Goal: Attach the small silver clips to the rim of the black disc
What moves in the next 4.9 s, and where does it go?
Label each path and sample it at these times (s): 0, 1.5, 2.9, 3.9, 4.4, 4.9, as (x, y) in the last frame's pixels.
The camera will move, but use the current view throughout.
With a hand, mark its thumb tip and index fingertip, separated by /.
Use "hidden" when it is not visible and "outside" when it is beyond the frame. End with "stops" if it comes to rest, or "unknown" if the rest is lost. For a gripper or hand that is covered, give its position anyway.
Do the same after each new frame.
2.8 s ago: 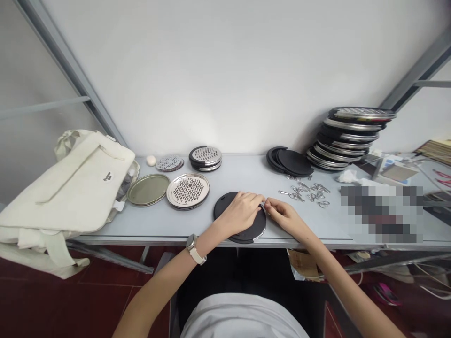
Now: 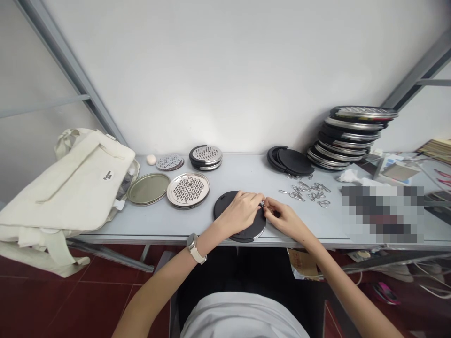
right hand: (264, 210)/(270, 215) (266, 206)/(272, 213) (265, 204)/(271, 214) (266, 203)/(273, 214) (269, 201)/(276, 212) (264, 204)/(269, 213)

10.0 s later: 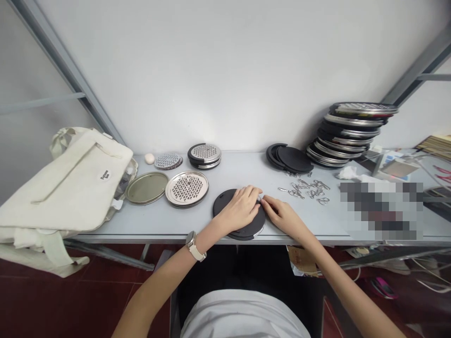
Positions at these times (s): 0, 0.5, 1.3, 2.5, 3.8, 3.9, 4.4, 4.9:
left hand: (258, 204)/(264, 197) (260, 205)/(267, 199) (257, 204)/(264, 206) (261, 205)/(262, 203) (262, 208)/(271, 196) (262, 207)/(271, 196) (259, 203)/(265, 196) (258, 203)/(267, 196)

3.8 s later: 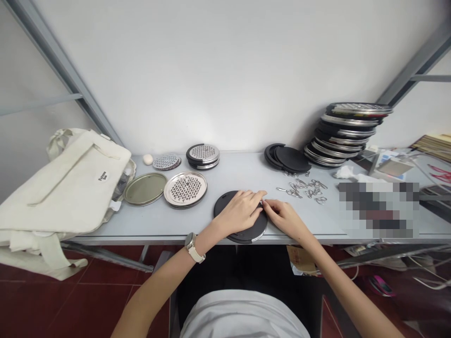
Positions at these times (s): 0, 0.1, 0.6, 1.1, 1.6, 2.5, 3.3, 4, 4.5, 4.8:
left hand: (260, 208)/(269, 196) (260, 207)/(269, 196) (257, 203)/(263, 196) (257, 203)/(265, 196) (257, 204)/(265, 197) (257, 204)/(264, 195) (259, 205)/(263, 198) (257, 204)/(265, 199) (254, 203)/(263, 199) (253, 200)/(262, 196)
right hand: (262, 203)/(270, 216) (262, 203)/(269, 216) (264, 202)/(268, 211) (263, 204)/(266, 210) (264, 201)/(266, 208) (265, 198)/(269, 205) (261, 205)/(267, 212) (262, 204)/(268, 211) (264, 201)/(270, 210) (266, 197)/(270, 206)

